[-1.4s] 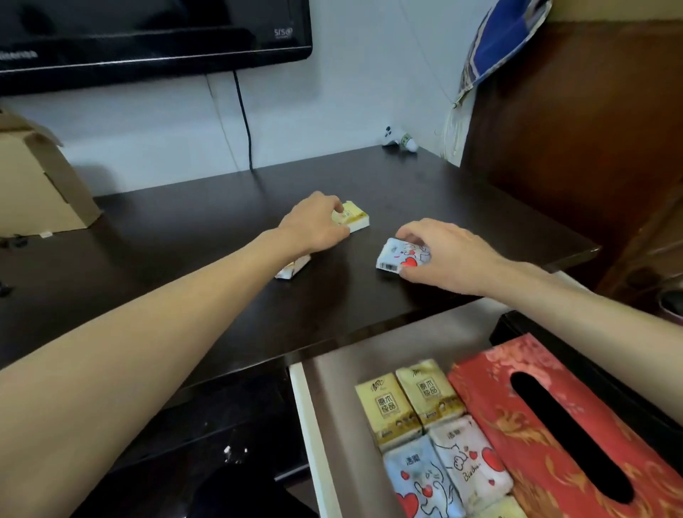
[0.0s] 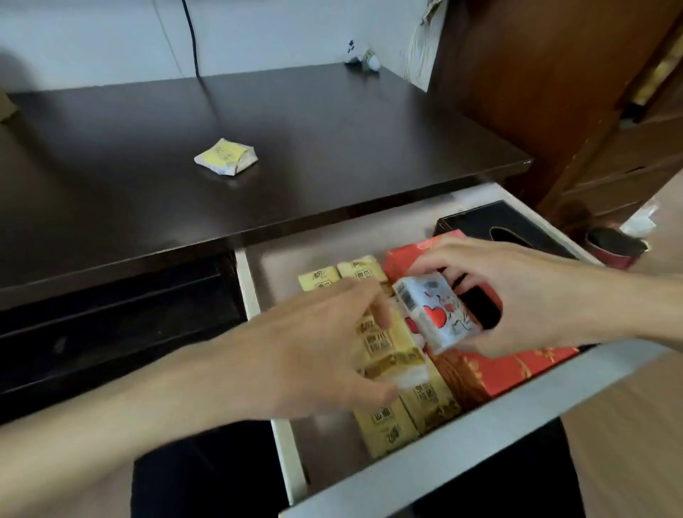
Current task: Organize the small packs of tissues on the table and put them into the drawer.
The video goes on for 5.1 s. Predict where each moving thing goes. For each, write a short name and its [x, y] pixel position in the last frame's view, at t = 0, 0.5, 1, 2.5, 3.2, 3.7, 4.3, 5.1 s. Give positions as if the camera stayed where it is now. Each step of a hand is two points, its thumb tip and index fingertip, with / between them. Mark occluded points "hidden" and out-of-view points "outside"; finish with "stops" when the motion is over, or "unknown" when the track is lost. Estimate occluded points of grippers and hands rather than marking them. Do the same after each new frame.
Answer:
yellow tissue pack: [386, 347] [387, 402] [392, 416] [373, 406] stops
crumpled yellow and white tissue pack: [226, 157] [226, 157] [226, 157] [226, 157] [235, 146] [244, 166] [277, 191] [358, 276]
left hand: [408, 397]/[394, 331] [413, 434]/[388, 378] [402, 406]/[393, 383] [318, 326]/[324, 304] [238, 160]/[240, 173] [173, 182]/[191, 188] [297, 274]/[302, 270] [325, 302]/[324, 281]

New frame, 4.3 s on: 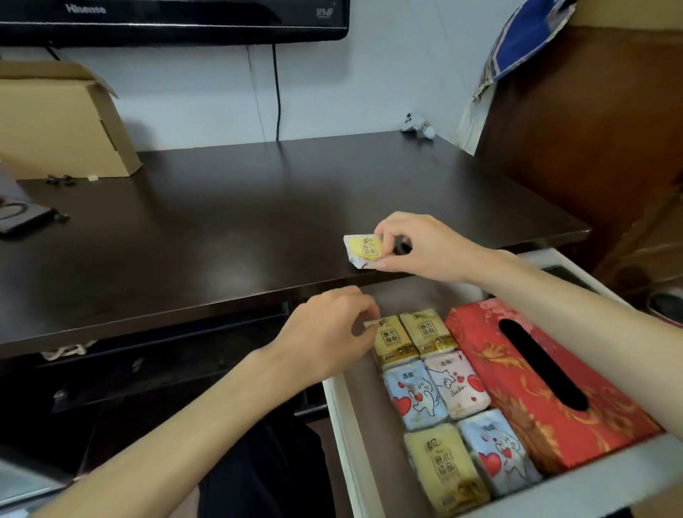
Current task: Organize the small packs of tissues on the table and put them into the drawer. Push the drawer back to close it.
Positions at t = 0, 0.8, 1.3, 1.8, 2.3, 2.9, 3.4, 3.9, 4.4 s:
crumpled yellow and white tissue pack: [365, 250] [436, 331] [455, 351] [455, 351] [455, 351] hidden hidden hidden hidden
drawer with silver-edged front: [496, 390] [496, 390] [496, 390] [497, 380] [498, 368] [463, 307] [448, 302] [435, 294] [418, 295]
left hand: [375, 323]/[377, 319] [393, 350]/[390, 329] [425, 407]/[423, 390] outside/[550, 482] outside/[485, 478] [401, 378]/[394, 346] [355, 364]/[334, 340] [351, 352]/[321, 320] [363, 335]/[334, 296]
right hand: [374, 266]/[390, 262] [442, 347]/[460, 344] [501, 406]/[501, 405] [605, 506]/[568, 440] [581, 482]/[561, 417] [535, 336]/[541, 312] [526, 309]/[594, 291] [503, 284]/[551, 269] [466, 276]/[498, 257]

